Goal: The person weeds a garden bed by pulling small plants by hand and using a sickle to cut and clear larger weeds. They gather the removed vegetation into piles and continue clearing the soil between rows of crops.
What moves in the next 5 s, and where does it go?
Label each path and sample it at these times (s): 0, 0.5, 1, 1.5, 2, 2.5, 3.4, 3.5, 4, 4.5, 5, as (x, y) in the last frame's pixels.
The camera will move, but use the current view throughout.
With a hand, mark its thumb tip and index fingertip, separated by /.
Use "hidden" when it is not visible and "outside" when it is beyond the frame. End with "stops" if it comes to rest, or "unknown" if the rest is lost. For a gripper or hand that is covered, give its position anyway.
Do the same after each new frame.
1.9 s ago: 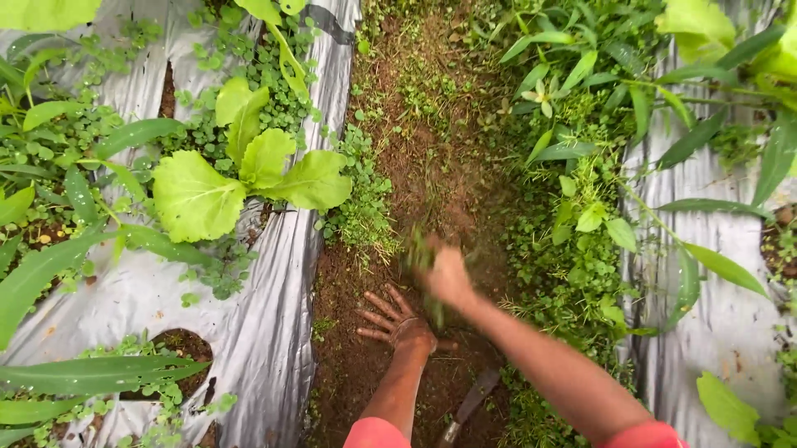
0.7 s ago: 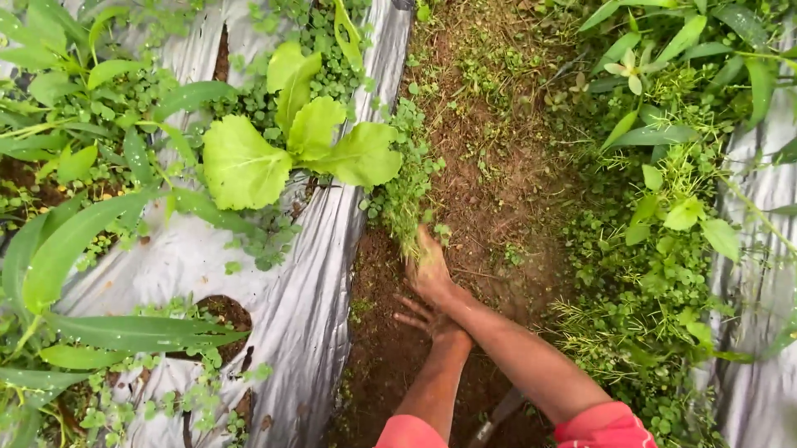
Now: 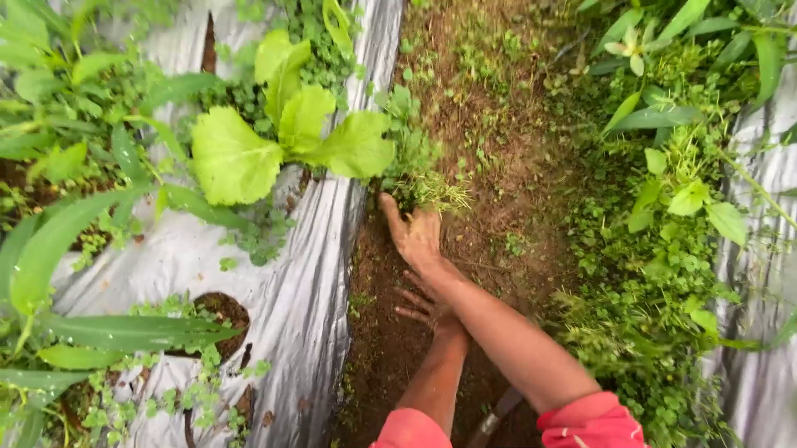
clump of wispy grass and clover weeds: (423, 178) (424, 138) (471, 122) (463, 125) (436, 70) (394, 189) (368, 223) (405, 182) (476, 208) (485, 234) (495, 273)
left hand: (462, 294)/(429, 273) (463, 298)/(429, 276) (472, 307)/(428, 270) (495, 340)/(427, 272) (499, 340)/(429, 273) (479, 327)/(428, 267) (473, 325)/(426, 283) (491, 331)/(430, 275) (482, 338)/(426, 270) (485, 346)/(428, 272) (500, 361)/(464, 263)
right hand: (392, 197)/(410, 188) (417, 177)/(445, 155) (449, 136)/(464, 128) (443, 143)/(439, 141) (459, 81)/(461, 63) (402, 208)/(401, 163) (392, 224)/(384, 194) (425, 190)/(411, 178) (492, 216)/(492, 189) (517, 266)/(508, 241) (447, 331)/(431, 308)

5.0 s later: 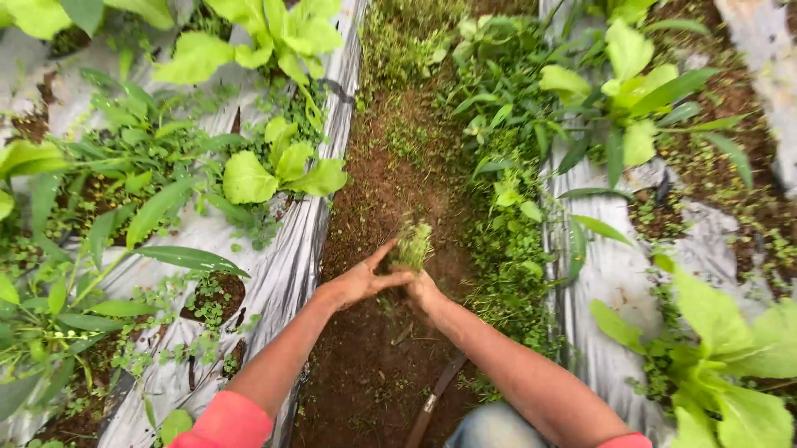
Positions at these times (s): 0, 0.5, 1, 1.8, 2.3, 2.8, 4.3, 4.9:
clump of wispy grass and clover weeds: (412, 246) (362, 298) hidden hidden hidden hidden hidden hidden
left hand: (413, 284)/(393, 243) (398, 311)/(367, 311) (451, 120)/(429, 103) (434, 234)/(440, 233) (424, 251)/(429, 248) (437, 257)/(432, 236) (524, 258)/(512, 241) (482, 251)/(462, 248)
right hand: (385, 289)/(375, 282) (393, 307)/(394, 284) (490, 307)/(476, 296) (498, 372)/(489, 362) (486, 368)/(478, 360) (514, 339)/(510, 328) (554, 256)/(557, 254) (567, 260)/(566, 254)

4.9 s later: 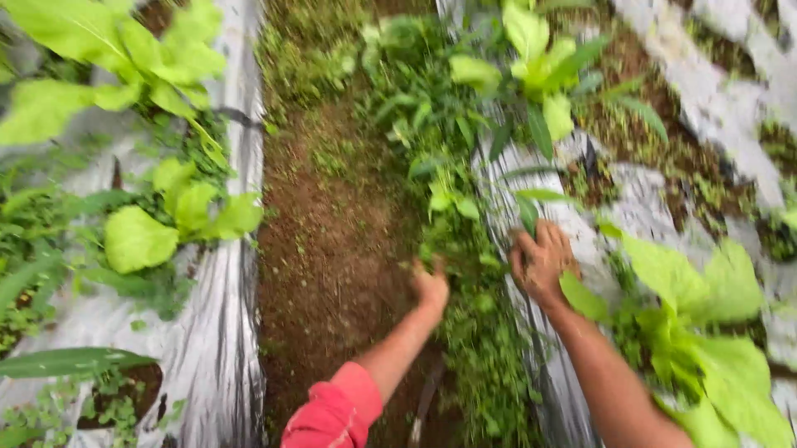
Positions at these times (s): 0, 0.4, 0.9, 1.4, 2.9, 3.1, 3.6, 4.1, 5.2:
bunch of broad-leaved weeds: (446, 204) (446, 204) (404, 211) (410, 203) (410, 232) (410, 215) (422, 232) (426, 245) (392, 240)
left hand: (436, 258)/(416, 259) (457, 278)/(441, 259) (424, 243)/(414, 233) (453, 237)/(454, 213) (438, 255)/(439, 251) (433, 267)/(439, 254) (428, 267)/(431, 273) (453, 263)/(446, 229) (406, 239)/(423, 229)
right hand: (519, 248)/(517, 242) (530, 240)/(523, 234) (528, 243)/(520, 234) (527, 244)/(521, 239) (528, 233)/(529, 239) (532, 235)/(530, 227) (533, 235)/(533, 229) (531, 232)/(533, 225) (508, 248)/(506, 236)

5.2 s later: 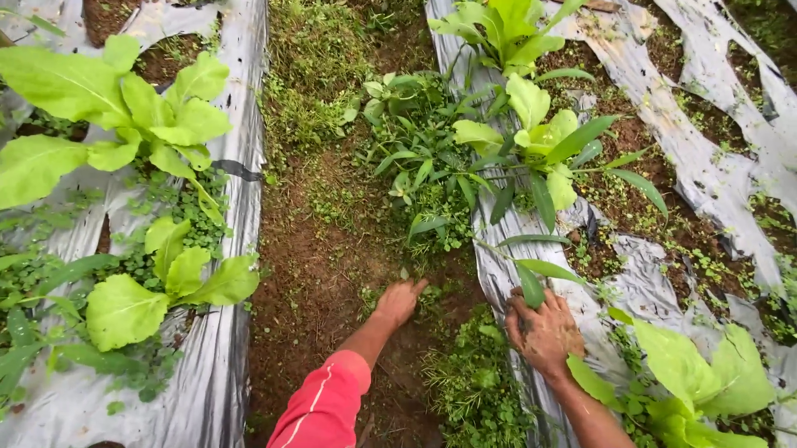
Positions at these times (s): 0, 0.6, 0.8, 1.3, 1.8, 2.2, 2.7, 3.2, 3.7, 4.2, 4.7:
bunch of broad-leaved weeds: (389, 289) (374, 377) (411, 438) (319, 189) (319, 189) (319, 189) (319, 189) (319, 189) (319, 189) (319, 189) hidden
small tuft of green weeds: hidden hidden hidden hidden (482, 346) (482, 346) (482, 346) (482, 346) (470, 323) (470, 355) (429, 334)
left hand: (403, 292)/(421, 280) (399, 407)/(404, 387) (396, 447)/(384, 439) (373, 248)/(362, 227) (333, 261)/(340, 257) (484, 364)/(459, 320) (463, 346)/(466, 333) (492, 370)/(475, 334) (462, 347)/(467, 329) (486, 368)/(467, 343) (451, 352)/(435, 328)

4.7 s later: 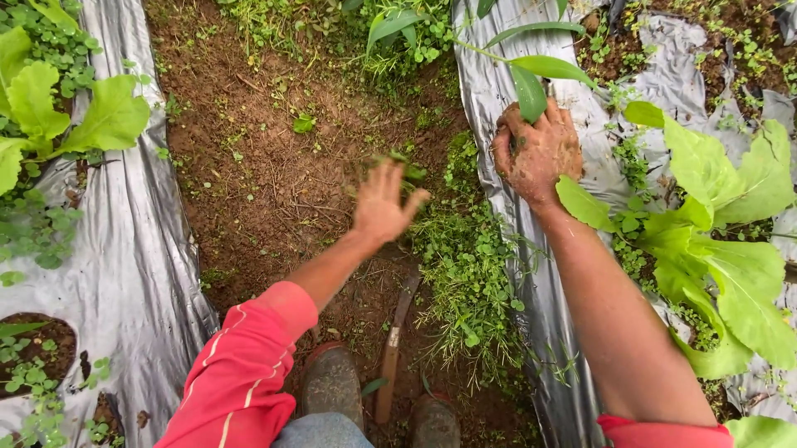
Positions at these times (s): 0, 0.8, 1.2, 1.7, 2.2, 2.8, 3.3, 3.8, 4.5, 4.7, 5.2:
small tuft of green weeds: (401, 174) (424, 195) (437, 212) (470, 229) (422, 164) (419, 177) (435, 237) (436, 206) (422, 229) (390, 207) (397, 221)
clump of spiky weeds and clover: (470, 289) (470, 289) (470, 289) (470, 289) (470, 289) (470, 289) (470, 289) (470, 289) (470, 289) (463, 329) (395, 323)
left hand: (427, 191)/(408, 168) (433, 214)/(419, 187) (408, 214)/(428, 205) (490, 244)/(478, 199) (436, 171)/(418, 156) (435, 184)/(418, 142) (427, 248)/(439, 225) (432, 210)/(436, 191) (415, 227)/(421, 220) (385, 216)/(391, 197) (426, 246)/(441, 232)
right hand: (506, 128)/(502, 128) (506, 130)/(505, 130) (508, 131)/(506, 131) (506, 127)/(506, 127) (504, 125)/(503, 127) (507, 127)/(504, 127) (504, 126)/(501, 126) (505, 131)/(503, 129) (472, 221)/(474, 207) (469, 304)/(455, 273) (434, 334)/(432, 343)

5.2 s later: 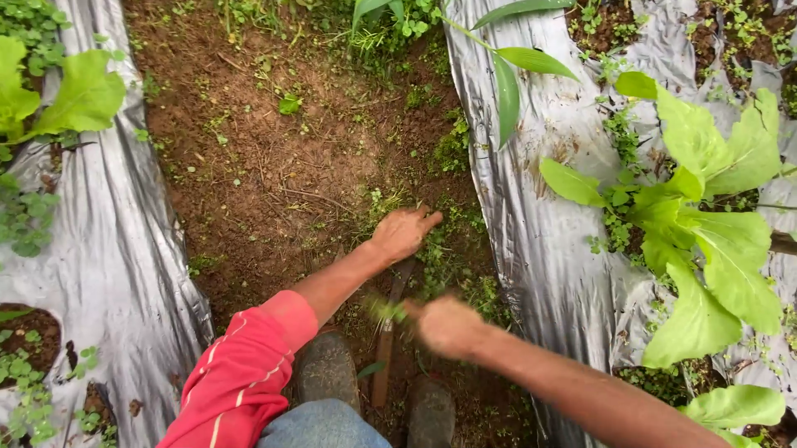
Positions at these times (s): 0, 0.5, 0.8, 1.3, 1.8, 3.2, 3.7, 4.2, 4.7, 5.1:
small tuft of green weeds: (391, 209) (367, 192) (366, 193) (363, 194) (364, 196) (367, 195) (366, 196) (365, 195) (362, 190) (392, 205)
clump of spiky weeds and clover: (392, 309) (433, 292) (426, 301) (412, 275) (480, 263) (414, 324) (375, 308) (406, 263) (405, 222) (394, 192)
left hand: (420, 233)/(435, 219) (369, 200)/(368, 186) (369, 206)/(362, 185) (375, 209)/(367, 191) (375, 207)/(369, 194) (370, 206)/(365, 185) (371, 206)/(366, 185) (376, 209)/(370, 199) (382, 195)/(367, 191) (421, 211)/(385, 195)
right hand: (431, 319)/(429, 329) (442, 249)/(418, 233) (424, 274)/(417, 244) (426, 286)/(413, 283) (483, 190)/(489, 203) (447, 312)/(423, 297) (409, 325)/(405, 344) (440, 261)/(429, 256) (438, 234)/(426, 212) (410, 168)/(415, 171)

